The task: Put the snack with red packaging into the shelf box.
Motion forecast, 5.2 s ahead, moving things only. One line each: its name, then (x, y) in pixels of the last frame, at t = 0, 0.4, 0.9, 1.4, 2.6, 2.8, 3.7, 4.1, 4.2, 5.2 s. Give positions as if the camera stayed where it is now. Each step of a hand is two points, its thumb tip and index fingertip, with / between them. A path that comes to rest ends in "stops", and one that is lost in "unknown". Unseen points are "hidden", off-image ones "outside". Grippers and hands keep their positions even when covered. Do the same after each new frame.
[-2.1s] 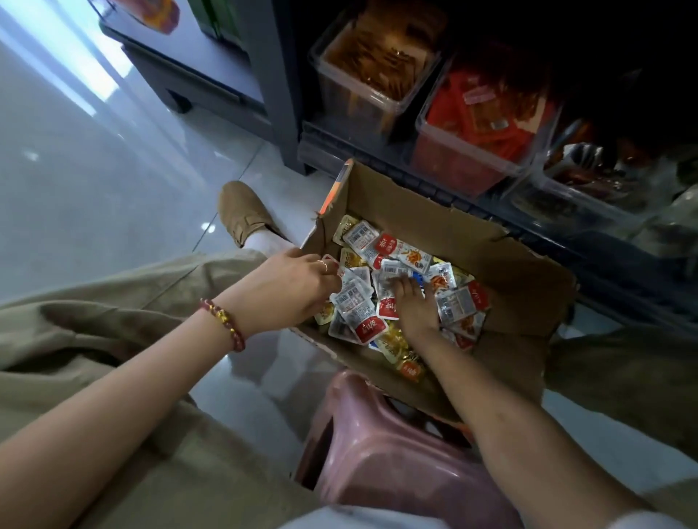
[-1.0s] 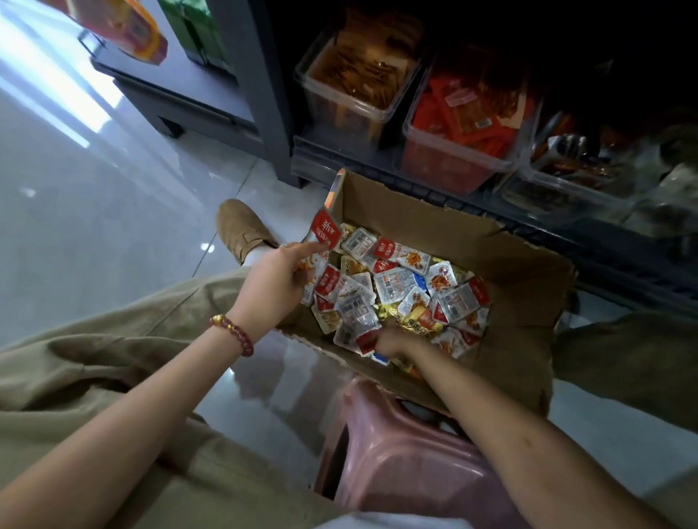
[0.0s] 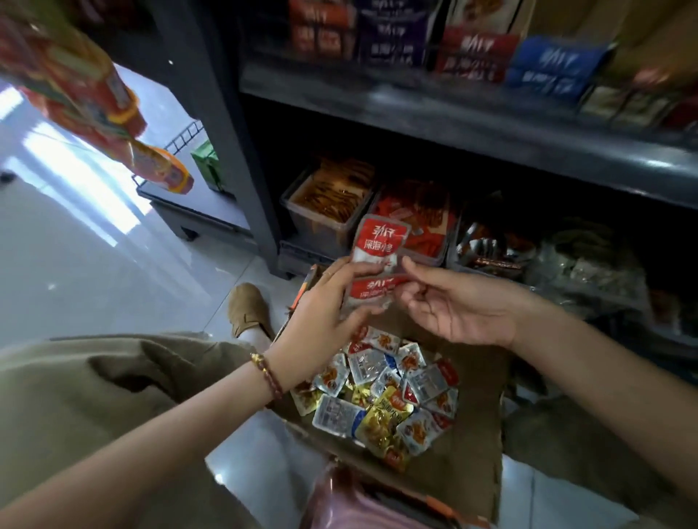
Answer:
red and white snack packet: (377, 244) (497, 180) hidden hidden hidden hidden hidden hidden hidden hidden
red and white snack packet: (371, 294) (482, 232) (560, 172) (538, 65) outside outside outside outside outside hidden
left hand: (387, 305)/(387, 269) (470, 256)/(489, 176) (526, 187)/(519, 153) (500, 91)/(503, 66) (460, 83)/(476, 30) (458, 80)/(476, 30) (454, 79)/(478, 24) (456, 74)/(480, 23) (454, 74)/(478, 22) (309, 402)/(317, 400)
right hand: (401, 262)/(387, 273) (474, 217)/(489, 219) (550, 122)/(563, 83) (489, 81)/(524, 26) outside outside outside outside outside (399, 428)/(396, 436)

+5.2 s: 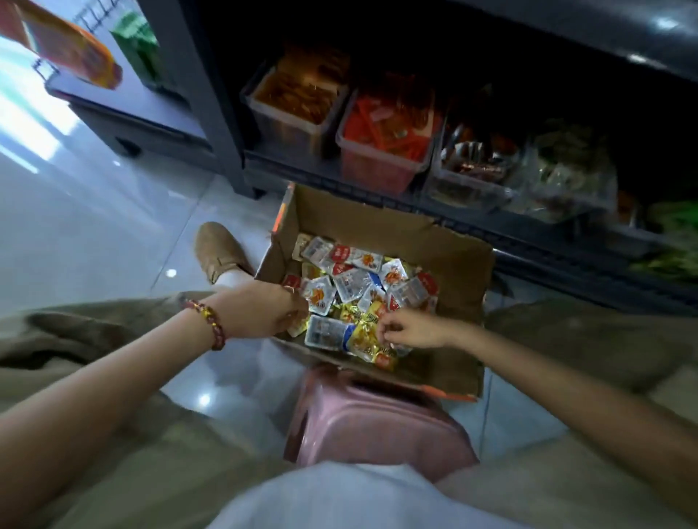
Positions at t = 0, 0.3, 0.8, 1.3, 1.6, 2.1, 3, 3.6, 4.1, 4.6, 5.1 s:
red and white snack packet: (412, 291) (412, 291) (408, 286) (380, 271) (340, 273) (322, 278) (326, 242) outside outside outside hidden
red and white snack packet: hidden hidden hidden hidden (410, 298) (405, 311) (404, 247) (489, 72) outside outside outside
left hand: (297, 317)/(304, 315) (300, 303)/(305, 301) (317, 284)/(327, 284) (345, 285)/(347, 276) (334, 285)/(318, 271) (313, 289)/(309, 268) (313, 253)/(327, 233) (474, 77)/(473, 30) outside outside outside
right hand: (384, 335)/(381, 342) (387, 326)/(424, 301) (404, 308)/(418, 289) (394, 282)/(388, 280) (341, 312)/(336, 301) (387, 344)/(410, 299) (400, 235)/(394, 241) (488, 56)/(511, 16) outside outside outside

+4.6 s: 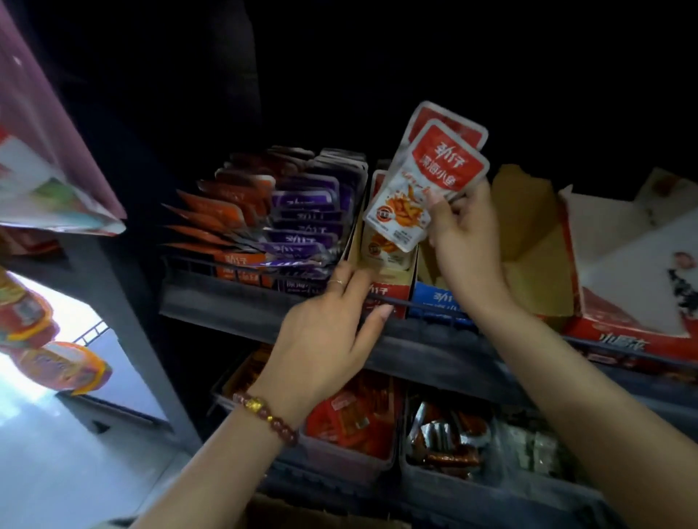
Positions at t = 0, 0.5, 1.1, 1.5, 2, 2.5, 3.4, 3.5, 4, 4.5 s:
red and white snack packet: (425, 185) (390, 230) (388, 224) stops
left hand: (388, 300)/(372, 282) (383, 295)/(371, 286) (368, 312)/(371, 287) (362, 309)/(377, 283) (365, 308)/(378, 283) (365, 319)/(378, 276) outside outside outside outside
right hand: (430, 191)/(437, 177) (394, 221)/(409, 168) (417, 233)/(407, 217) (414, 235)/(410, 227) (399, 229)/(379, 210) (405, 262)/(416, 247) outside outside outside outside

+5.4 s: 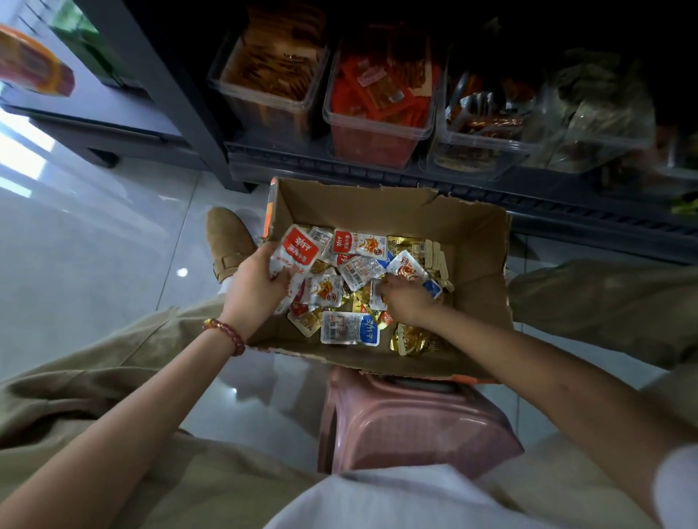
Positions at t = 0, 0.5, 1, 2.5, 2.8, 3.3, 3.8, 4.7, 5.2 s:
red and white snack packet: (292, 265) (247, 244) (262, 253) hidden hidden hidden hidden hidden hidden
red and white snack packet: hidden (308, 291) (346, 239) hidden hidden hidden outside outside outside
left hand: (290, 265)/(281, 241) (252, 245)/(243, 229) (276, 252)/(279, 237) unknown
right hand: (392, 303)/(376, 284) (333, 291)/(335, 256) (351, 254)/(345, 250) unknown

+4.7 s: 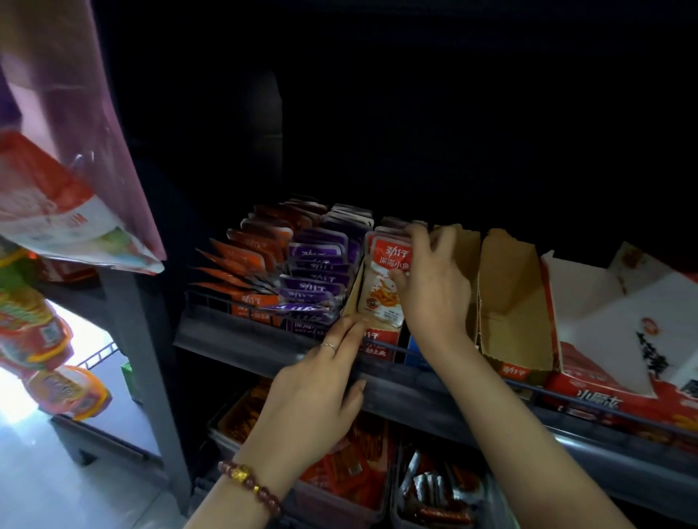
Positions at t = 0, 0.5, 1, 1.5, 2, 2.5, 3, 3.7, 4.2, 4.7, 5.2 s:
left hand: (373, 371)/(372, 302) (375, 370)/(370, 301) (374, 373)/(375, 303) (337, 482)/(349, 446) outside outside outside outside outside outside outside
right hand: (391, 273)/(413, 234) (400, 289)/(414, 244) (408, 276)/(413, 250) (385, 401)/(376, 398) outside outside outside outside outside outside outside

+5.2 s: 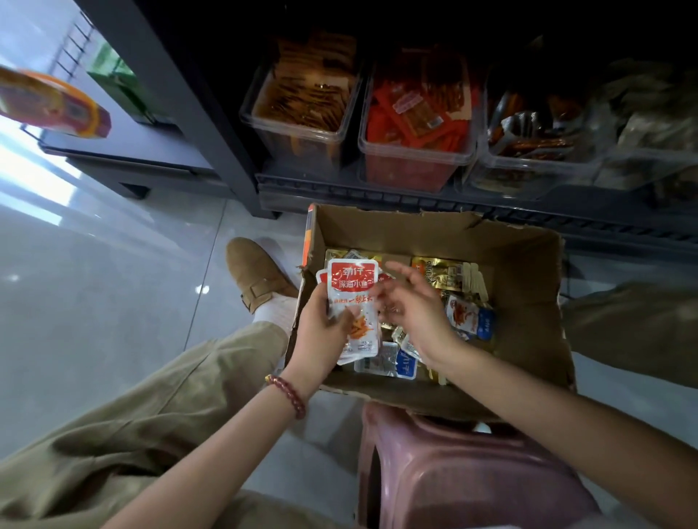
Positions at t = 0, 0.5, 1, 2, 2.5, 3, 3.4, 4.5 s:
red and white snack packet: (353, 308) (314, 297) (324, 270) outside hidden hidden hidden hidden
red and white snack packet: (361, 274) (365, 276) (400, 278) outside hidden hidden hidden outside
left hand: (357, 306)/(353, 286) (314, 289)/(299, 264) (320, 263)/(324, 246) outside outside outside outside outside
right hand: (386, 290)/(383, 264) (378, 297)/(386, 275) (410, 289)/(398, 271) outside unknown

